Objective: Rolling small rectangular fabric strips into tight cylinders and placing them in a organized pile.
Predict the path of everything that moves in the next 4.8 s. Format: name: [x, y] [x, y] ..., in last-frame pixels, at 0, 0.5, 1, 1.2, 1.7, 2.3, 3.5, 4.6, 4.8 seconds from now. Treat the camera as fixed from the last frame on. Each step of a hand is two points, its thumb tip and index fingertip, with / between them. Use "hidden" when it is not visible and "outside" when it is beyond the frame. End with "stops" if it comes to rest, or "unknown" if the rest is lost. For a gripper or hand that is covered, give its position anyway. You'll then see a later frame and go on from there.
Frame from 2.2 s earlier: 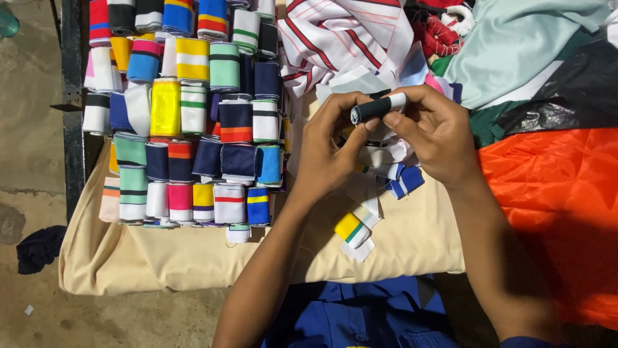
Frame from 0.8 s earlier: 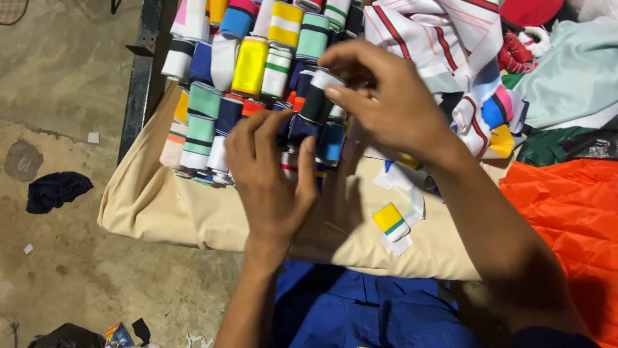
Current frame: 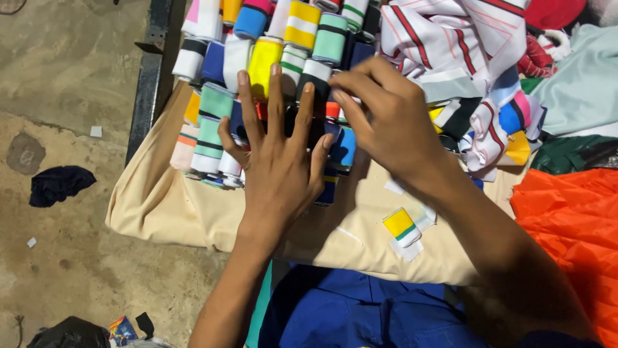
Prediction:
yellow, green and white striped strip: [402, 227] [406, 233] [434, 218] [471, 198] [523, 108] [475, 120] [462, 111] [465, 115] [459, 119]
left hand: [330, 132]/[310, 81] [415, 219]/[425, 202] [439, 230]/[446, 198] [470, 205]/[469, 180] [531, 126]/[510, 91] [481, 124]/[478, 113] [467, 129]/[479, 115] [465, 134]/[481, 117] [465, 134]/[478, 127]
right hand: [337, 92]/[331, 80] [408, 251]/[405, 219] [439, 225]/[429, 216] [485, 209]/[483, 185] [526, 144]/[556, 114] [500, 120]/[492, 106] [479, 121]/[492, 110] [484, 120]/[508, 105] [480, 121]/[491, 116]

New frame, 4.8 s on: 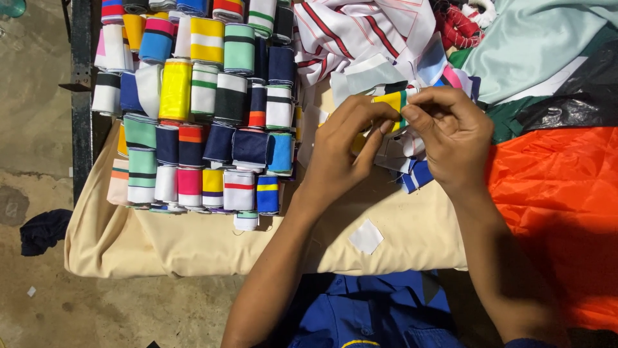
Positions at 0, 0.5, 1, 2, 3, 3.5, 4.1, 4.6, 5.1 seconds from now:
yellow, green and white striped strip: [392, 106] [389, 98] [394, 114] [394, 93] [389, 100] [391, 110] [380, 106] [388, 107] [356, 160]
left hand: [388, 123]/[396, 115] [383, 117]/[393, 91] [383, 117]/[390, 104] [391, 118]/[394, 95] [389, 118]/[386, 97] [386, 119]/[387, 98] [384, 115]/[370, 88] [384, 120]/[385, 94] [333, 172]/[338, 159]
right hand: [408, 106]/[417, 100] [391, 119]/[404, 93] [405, 112]/[403, 98] [406, 108]/[405, 95] [409, 108]/[408, 96] [402, 112]/[399, 97] [402, 116]/[407, 80] [393, 119]/[401, 95] [363, 158]/[358, 144]

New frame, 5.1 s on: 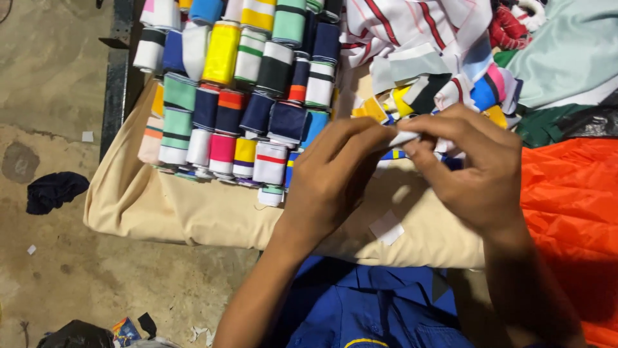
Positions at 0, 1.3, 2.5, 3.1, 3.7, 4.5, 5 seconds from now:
yellow, green and white striped strip: [403, 137] [156, 144] [178, 139] stops
golden yellow strip with white backing: hidden hidden [485, 125] [521, 77] [521, 82] [455, 95] [441, 105]
bunch of multicolored fabric scraps: [425, 97] [425, 97] [450, 91] [452, 81] [445, 130] stops
left hand: [381, 145]/[389, 133] [165, 174]/[155, 152] [457, 111]/[460, 92] [462, 116]/[462, 117] [466, 136]/[471, 126] [453, 99]/[469, 97] [441, 90]/[414, 82]
right hand: [407, 138]/[405, 123] [183, 148]/[172, 140] [516, 105]/[486, 71] [554, 42]/[561, 83] [578, 62]/[556, 31] [453, 106]/[443, 118] [448, 103]/[443, 120]

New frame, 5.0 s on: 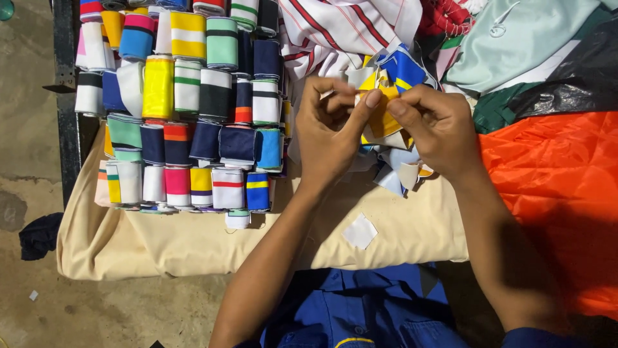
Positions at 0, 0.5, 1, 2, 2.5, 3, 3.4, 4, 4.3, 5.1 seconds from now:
golden yellow strip with white backing: [384, 106] [385, 110] [386, 101] [386, 97] [386, 93] [389, 110] [387, 94] [393, 107] [389, 97] [439, 53]
left hand: [377, 95]/[352, 89] [371, 91]/[379, 108] [374, 94]/[380, 103] [371, 103]/[374, 93] [378, 104]/[375, 82] [357, 102]/[381, 98] [379, 105]/[370, 70] [366, 104]/[382, 93] [380, 110]/[376, 89] [382, 160]/[381, 165]
right hand: [393, 102]/[394, 119] [382, 105]/[388, 95] [395, 93]/[398, 104] [411, 94]/[401, 66] [401, 94]/[402, 80] [412, 97]/[403, 96] [398, 100]/[399, 85] [417, 97]/[412, 89] [395, 100]/[391, 75] [451, 37]/[466, 22]

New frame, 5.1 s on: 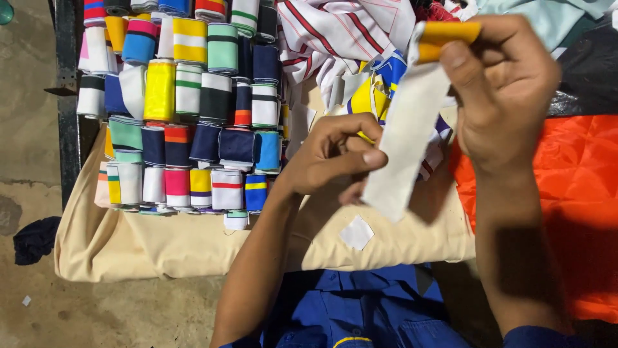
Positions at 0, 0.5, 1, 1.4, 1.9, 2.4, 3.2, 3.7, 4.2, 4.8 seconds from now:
golden yellow strip with white backing: [435, 58] [381, 93] [380, 99] [380, 90] [371, 96] [377, 98] [372, 102] [374, 90] [373, 98] [377, 91]
left hand: [381, 160]/[380, 165] [373, 101]/[372, 83] [364, 98]/[368, 82] [363, 97]/[364, 85] [361, 94]/[357, 73] [342, 88]/[348, 74] [363, 98]/[362, 73] [363, 98]/[362, 81] [361, 103]/[362, 71] [362, 99]/[365, 82]
right hand: [446, 43]/[461, 30] [386, 98]/[391, 85] [389, 102]/[383, 77] [386, 97]/[384, 84] [393, 103]/[383, 77] [388, 103]/[390, 88] [394, 103]/[385, 86] [386, 101]/[388, 85] [401, 102]/[393, 87] [384, 96]/[383, 80]

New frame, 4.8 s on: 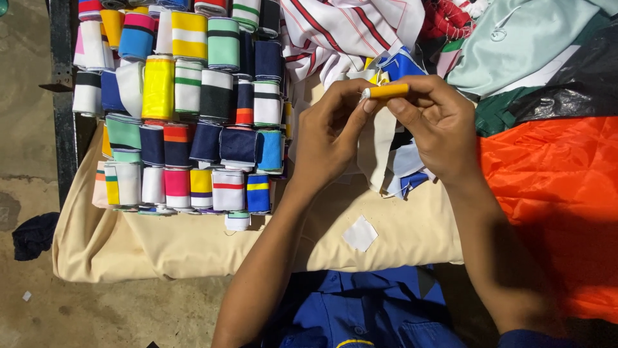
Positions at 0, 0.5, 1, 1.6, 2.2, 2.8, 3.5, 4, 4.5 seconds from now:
left hand: [371, 100]/[374, 83] [372, 102]/[369, 75] [375, 102]/[373, 81] [369, 97]/[374, 75] [372, 105]/[374, 86] [378, 107]/[376, 77] [380, 110]/[375, 83] [375, 103]/[371, 74] [376, 103]/[374, 88]
right hand: [393, 97]/[392, 81] [403, 106]/[399, 69] [399, 100]/[399, 88] [406, 100]/[400, 89] [401, 103]/[403, 86] [397, 107]/[397, 73] [397, 103]/[399, 86] [390, 104]/[386, 82] [397, 99]/[396, 83]

